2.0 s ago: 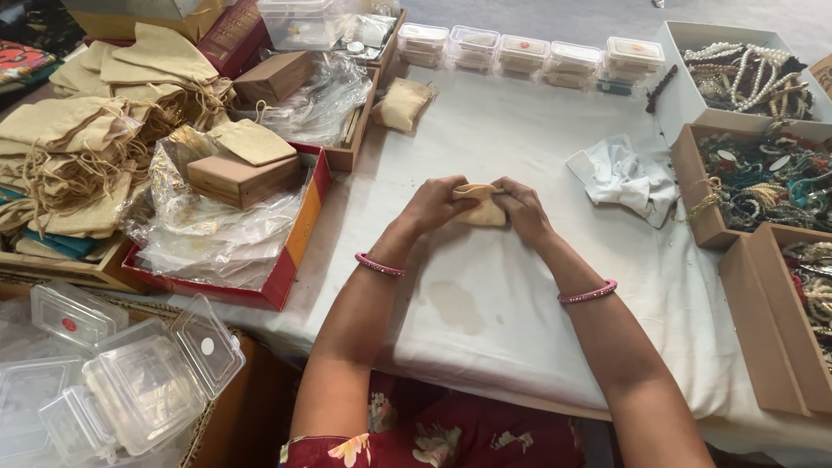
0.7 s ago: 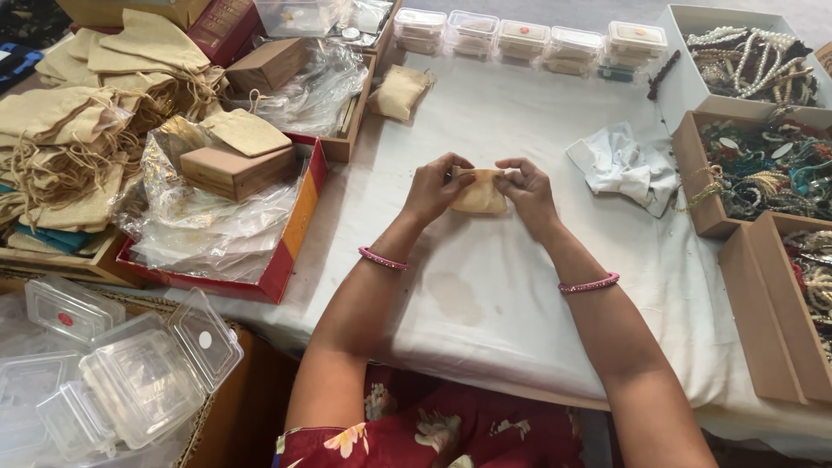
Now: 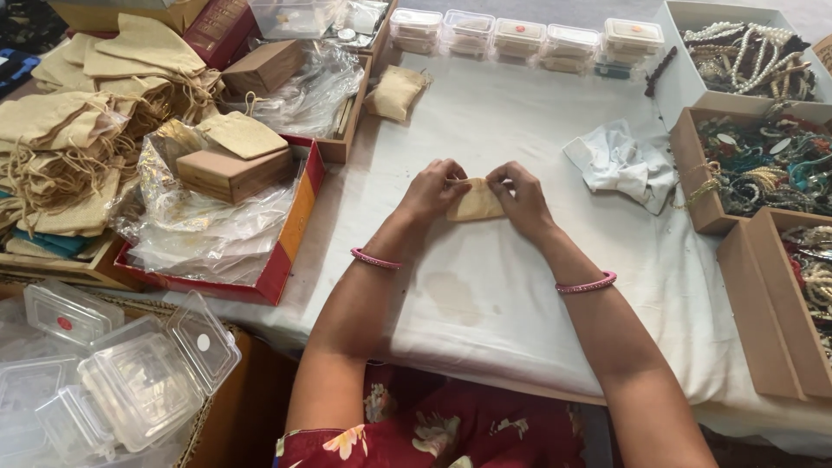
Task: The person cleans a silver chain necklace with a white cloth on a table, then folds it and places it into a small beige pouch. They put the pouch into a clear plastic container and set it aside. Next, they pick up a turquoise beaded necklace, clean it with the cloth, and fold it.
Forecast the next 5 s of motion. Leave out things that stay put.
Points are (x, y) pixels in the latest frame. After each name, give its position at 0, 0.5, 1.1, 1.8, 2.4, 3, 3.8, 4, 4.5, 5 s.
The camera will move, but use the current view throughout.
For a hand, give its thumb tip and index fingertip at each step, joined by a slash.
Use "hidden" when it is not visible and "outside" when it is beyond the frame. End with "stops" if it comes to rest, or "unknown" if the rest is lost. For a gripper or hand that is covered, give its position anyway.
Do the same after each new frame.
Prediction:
small beige pouch: (476, 202) (471, 191) (477, 191) (474, 181) (450, 176) (456, 174) (458, 179) (470, 169) (533, 149) (471, 175)
clear plastic container with red sticker: (194, 347) (194, 347) (194, 347) (194, 347) (194, 347) (176, 350) (298, 164) (331, 114) (469, 187) (470, 195)
left hand: (470, 185)/(460, 177) (468, 179)/(464, 166) (475, 188)/(467, 176) (466, 187)/(467, 178) (346, 164)/(343, 176) (191, 330)/(206, 295) unknown
right hand: (492, 183)/(491, 179) (480, 187)/(480, 174) (469, 198)/(475, 164) (466, 182)/(477, 153) (473, 170)/(464, 164) (481, 172)/(469, 161) (480, 172)/(468, 163) (482, 175)/(482, 155) (530, 158)/(544, 144) (490, 187)/(485, 168)

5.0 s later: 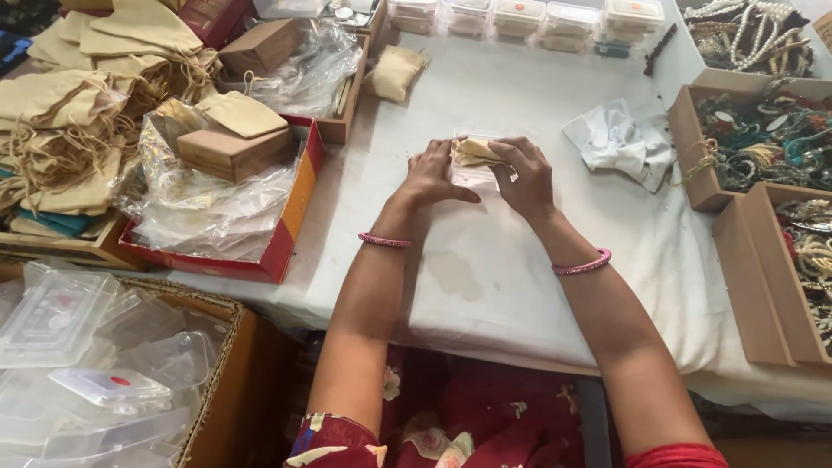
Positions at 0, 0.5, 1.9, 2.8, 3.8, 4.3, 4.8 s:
small beige pouch: (477, 152) (471, 166) (491, 166) stops
clear plastic container with red sticker: (476, 174) (471, 164) (488, 161) stops
left hand: (477, 202)/(461, 140) (473, 204)/(465, 127) (483, 164)/(476, 158) (476, 201)/(484, 150) (478, 189)/(478, 151) (478, 186)/(478, 148) (482, 193)/(479, 147)
right hand: (496, 165)/(492, 145) (491, 171)/(482, 156) (512, 148)/(537, 111) (495, 172)/(496, 160) (499, 173)/(493, 145) (492, 192)/(492, 146) (490, 202)/(494, 148)

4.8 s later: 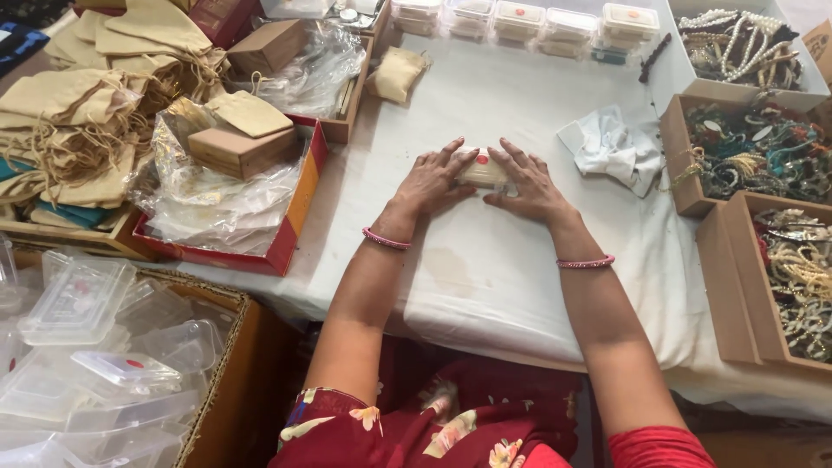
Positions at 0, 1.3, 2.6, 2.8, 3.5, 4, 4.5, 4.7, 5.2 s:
clear plastic container with red sticker: (482, 168) outside (568, 13) stops
turquoise beaded necklace: hidden hidden hidden hidden hidden (748, 129) (761, 67) (637, 66) (471, 161)
left hand: (477, 193)/(475, 149) (528, 171)/(513, 165) (524, 177)/(510, 168) (518, 179)/(503, 172) (525, 183)/(512, 173) (526, 183)/(512, 175) (525, 179)/(513, 169) (515, 142)/(506, 135) (454, 115)/(456, 126)
right hand: (484, 202)/(490, 150) outside (831, 96)/outside (780, 149)/(796, 129) outside (730, 149)/(741, 139) (792, 40)/(789, 37) (650, 58)/(648, 36) (486, 134)/(485, 133)

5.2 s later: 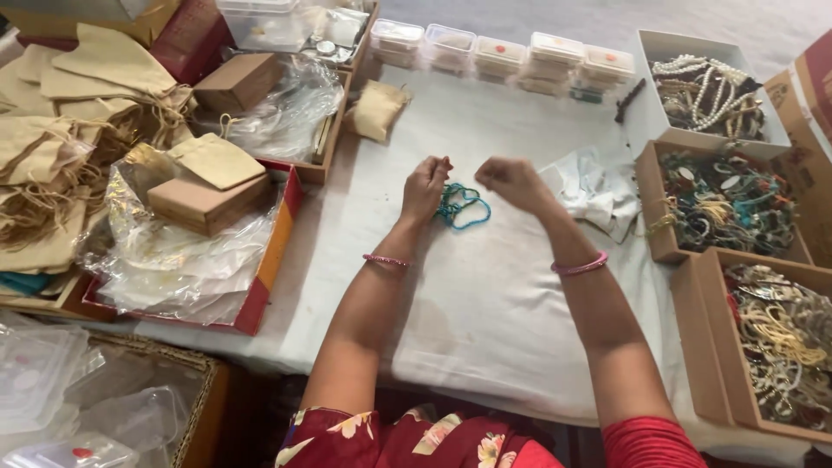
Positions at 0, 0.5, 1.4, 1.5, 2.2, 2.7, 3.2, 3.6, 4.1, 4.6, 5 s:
turquoise beaded necklace: (462, 205) (458, 203) (472, 193) (472, 195) (473, 199) (501, 211) (500, 214) (494, 216) (488, 215) (492, 216) (488, 259)
left hand: (445, 157)/(447, 167) (445, 221)/(457, 191) (459, 199)/(452, 177) (472, 202)/(469, 171) (467, 183)/(468, 176) (491, 184)/(495, 195) (486, 184)/(488, 180) (480, 169)/(491, 157) (477, 179)/(496, 163) (496, 185)/(500, 186) (515, 234)/(525, 177)
right hand: (479, 180)/(478, 177) (466, 219)/(465, 210) (518, 165)/(510, 171) (514, 168)/(504, 172) (487, 187)/(492, 178) (531, 176)/(532, 161) (517, 184)/(518, 172) (515, 186)/(513, 177) (507, 197)/(505, 185) (519, 202)/(520, 187) (504, 214)/(504, 204)

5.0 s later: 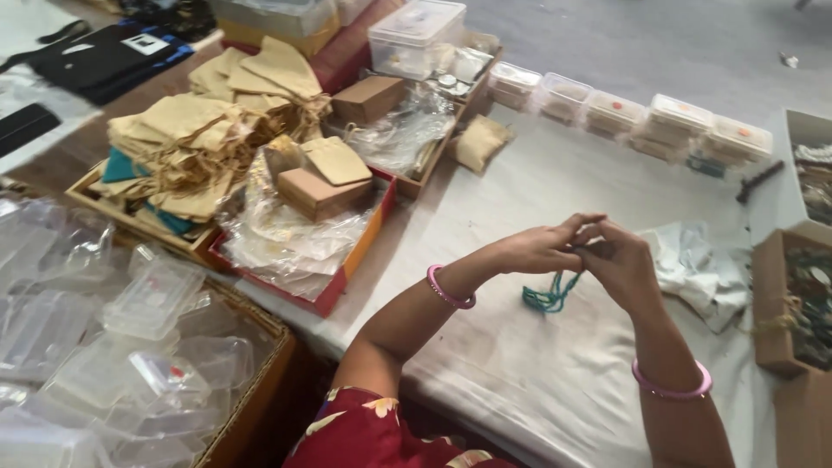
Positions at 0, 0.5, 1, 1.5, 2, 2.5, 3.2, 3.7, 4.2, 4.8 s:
turquoise beaded necklace: (551, 291) (570, 278) (551, 245) (545, 243) (539, 241) (525, 236) (530, 236) (532, 238) (532, 249) (562, 221)
white cloth: (697, 270) (697, 270) (658, 256) (525, 219) (614, 220) (562, 212) (627, 223) stops
left hand: (584, 271)/(606, 219) (579, 233)/(581, 249) (528, 220)/(521, 227) (501, 237)/(501, 203) (500, 231)/(500, 206) (505, 236)/(511, 209) (517, 244)/(515, 238) (532, 231)/(534, 223) (540, 219)/(554, 205) (528, 205)/(533, 198)
right hand: (577, 251)/(579, 242) (602, 251)/(601, 241) (646, 275)/(673, 240) (536, 250)/(521, 235) (619, 239)/(616, 234) (568, 240)/(565, 231) (533, 244)/(535, 241) (543, 234)/(548, 231) (539, 238)/(543, 218) (599, 220)/(600, 207)

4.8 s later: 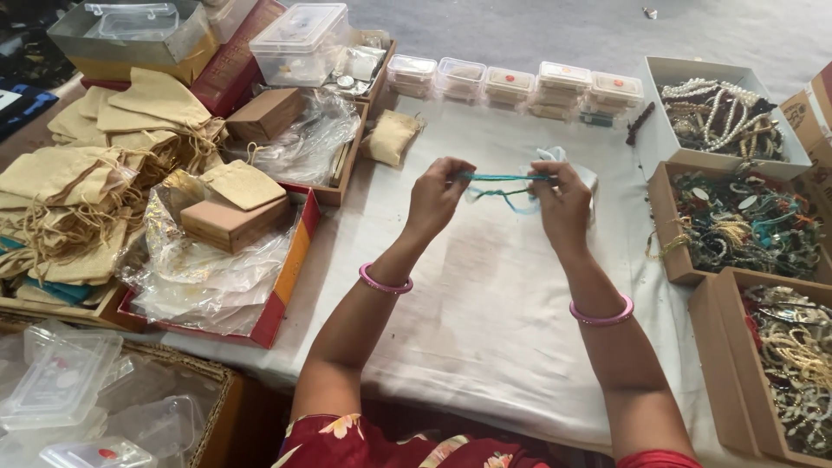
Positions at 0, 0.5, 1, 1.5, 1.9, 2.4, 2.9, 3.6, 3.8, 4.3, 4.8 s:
turquoise beaded necklace: (502, 187) (499, 178) (476, 211) (482, 205) (476, 209) (448, 204) (456, 211) (468, 205) (521, 211) (479, 201) (481, 202)
white cloth: (567, 169) (567, 169) (561, 167) (592, 171) (587, 171) (500, 190) (502, 168) (517, 152) (469, 187) (531, 175) (538, 202)
left hand: (467, 178)/(470, 170) (449, 165)/(447, 161) (435, 200)/(435, 189) (473, 220)/(468, 201) (465, 210)/(452, 210) (446, 206)/(446, 193) (454, 211)/(444, 192) (440, 200)/(448, 191) (449, 210)/(452, 196) (448, 197)/(448, 200) (457, 208)/(455, 197)
right hand: (536, 178)/(534, 166) (558, 173)/(556, 162) (555, 188)/(576, 168) (563, 186)/(582, 174) (560, 193)/(569, 185) (464, 223)/(467, 194) (483, 221)/(481, 192) (513, 199)/(506, 180) (465, 237)/(455, 215) (522, 193)/(536, 174) (509, 209)/(518, 198)

